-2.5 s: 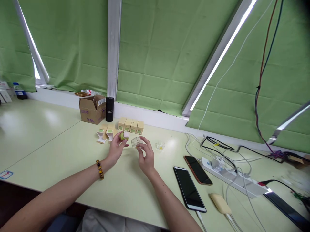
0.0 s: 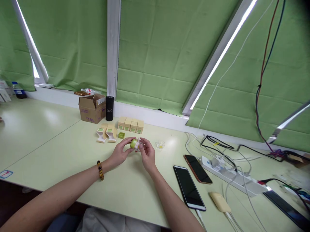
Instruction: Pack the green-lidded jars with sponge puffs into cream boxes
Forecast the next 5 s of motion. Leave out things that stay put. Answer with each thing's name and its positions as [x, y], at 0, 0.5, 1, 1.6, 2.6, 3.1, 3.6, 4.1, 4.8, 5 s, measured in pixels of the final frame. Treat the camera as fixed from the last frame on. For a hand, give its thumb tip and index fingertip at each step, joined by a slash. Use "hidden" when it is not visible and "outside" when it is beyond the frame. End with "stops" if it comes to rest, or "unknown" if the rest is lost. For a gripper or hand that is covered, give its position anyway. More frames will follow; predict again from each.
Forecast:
green jar lid: [133, 144] [134, 144] [137, 143] [137, 143] [135, 143] [136, 141] [135, 141] [138, 140] [142, 140] [141, 142]
left hand: [134, 148]/[136, 138] [134, 148]/[137, 139] [134, 148]/[134, 136] [136, 148]/[134, 138] [133, 143]/[134, 140] [132, 145]/[134, 137] [134, 147]/[132, 137] [134, 148]/[132, 138] [131, 149]/[132, 149] [130, 149]/[132, 150]
right hand: [140, 145]/[140, 138] [140, 144]/[140, 139] [143, 143]/[142, 138] [140, 145]/[140, 140] [139, 145]/[138, 141] [137, 147]/[139, 138] [134, 149]/[138, 136] [141, 144]/[143, 137] [141, 145]/[145, 137] [139, 147]/[142, 139]

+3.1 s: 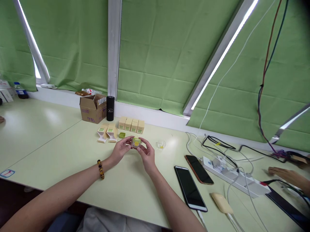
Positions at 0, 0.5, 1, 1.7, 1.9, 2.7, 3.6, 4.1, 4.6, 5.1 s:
green jar lid: [137, 141] [136, 141] [138, 140] [143, 140] [142, 142] [138, 149] stops
clear plastic jar: [135, 145] [135, 144] [138, 143] [142, 144] [142, 145] [137, 152] stops
cream carton with green label: [112, 133] [112, 133] [112, 133] [112, 133] [112, 133] [112, 133] [112, 133] [113, 128] [115, 129] [113, 126]
left hand: [132, 145]/[134, 137] [134, 147]/[133, 137] [135, 148]/[133, 138] [131, 149]/[133, 149] [131, 149]/[132, 150] [121, 138]/[120, 136] [117, 133]/[113, 128] [116, 133]/[113, 128] [116, 133]/[113, 129] [114, 131]/[111, 127]
right hand: [137, 147]/[140, 138] [135, 149]/[139, 136] [142, 144]/[143, 137] [141, 145]/[146, 137] [139, 147]/[143, 139] [135, 154]/[139, 146] [139, 147]/[145, 139] stops

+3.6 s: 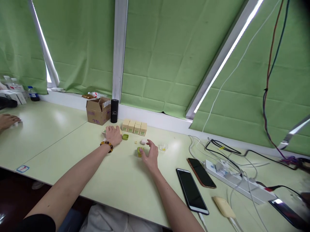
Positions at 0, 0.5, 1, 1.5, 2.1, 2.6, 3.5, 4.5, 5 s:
cream carton with green label: [114, 128] [118, 130] [120, 130] [118, 128] [148, 134] [149, 141] [137, 150] [137, 143] [137, 141]
left hand: [121, 135]/[117, 130] [120, 134]/[116, 129] [120, 134]/[117, 131] [118, 132]/[115, 128] [140, 145]/[141, 137] [136, 148]/[139, 136] [127, 150]/[131, 152] [132, 145]/[131, 137] [133, 148]/[135, 139]
right hand: [141, 148]/[147, 141] [141, 149]/[147, 140] [141, 149]/[147, 140] [140, 150]/[146, 140] [143, 147]/[148, 143] [142, 151]/[149, 142] [141, 156]/[139, 157] [140, 149]/[142, 142] [142, 147]/[140, 143]

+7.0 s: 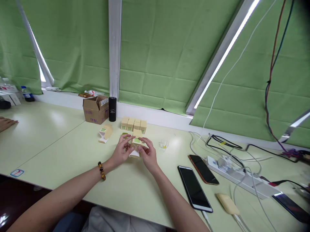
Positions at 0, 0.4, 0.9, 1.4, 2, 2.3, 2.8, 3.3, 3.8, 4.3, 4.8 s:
cream carton with green label: [137, 142] [138, 142] [137, 142] [136, 141] [135, 141] [136, 140] [135, 140] [135, 139] [133, 135] [128, 137] [130, 145]
left hand: [134, 147]/[135, 137] [136, 158]/[135, 135] [134, 149]/[135, 136] [132, 146]/[133, 136] [132, 145]/[133, 137] [134, 147]/[133, 137] [134, 146]/[133, 138] [132, 145]/[133, 137] [132, 143]/[131, 134] [128, 143]/[124, 135] [129, 149]/[129, 137]
right hand: [139, 146]/[139, 139] [141, 145]/[141, 137] [140, 146]/[140, 138] [139, 150]/[139, 139] [137, 150]/[138, 139] [138, 149]/[138, 139] [138, 147]/[138, 139] [142, 146]/[138, 138] [141, 148]/[145, 134] [145, 149]/[143, 142] [143, 153]/[142, 145]

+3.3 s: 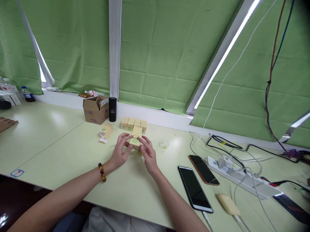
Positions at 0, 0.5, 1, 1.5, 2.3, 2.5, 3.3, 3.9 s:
green jar lid: [139, 151] [139, 151] [139, 151] [141, 149] [146, 141] [141, 143] [137, 149] [136, 151]
clear plastic jar: hidden [139, 153] [139, 153] [140, 152] [141, 140] [137, 144] [136, 152] hidden
cream carton with green label: [136, 139] [134, 136] [128, 137] [130, 146] [134, 151] [135, 155] stops
left hand: [132, 145]/[133, 137] [132, 143]/[131, 134] [129, 143]/[125, 135] [129, 149]/[129, 138] [133, 146]/[135, 141] [135, 148]/[138, 144] [129, 150]/[135, 142] [130, 150]/[136, 142]
right hand: [142, 146]/[138, 139] [142, 148]/[145, 134] [145, 149]/[144, 142] [143, 154]/[142, 145] [144, 146]/[148, 138] [140, 149]/[142, 140] [139, 156]/[137, 147] [140, 148]/[137, 149]

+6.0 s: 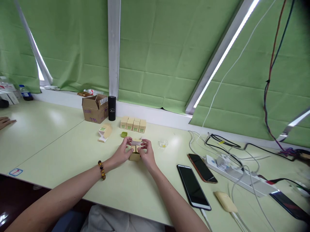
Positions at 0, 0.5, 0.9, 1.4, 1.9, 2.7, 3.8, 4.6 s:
left hand: [134, 148]/[133, 141] [133, 149]/[135, 144] [133, 149]/[134, 147] [132, 150]/[134, 148] [131, 151]/[133, 152] [129, 149]/[133, 149] [127, 148]/[131, 149] [127, 148]/[130, 150]
right hand: [139, 148]/[142, 140] [139, 149]/[140, 143] [143, 148]/[141, 145] [139, 151]/[139, 150] [140, 153]/[140, 153] [140, 157]/[138, 151] [149, 149]/[146, 145] [142, 155]/[136, 142]

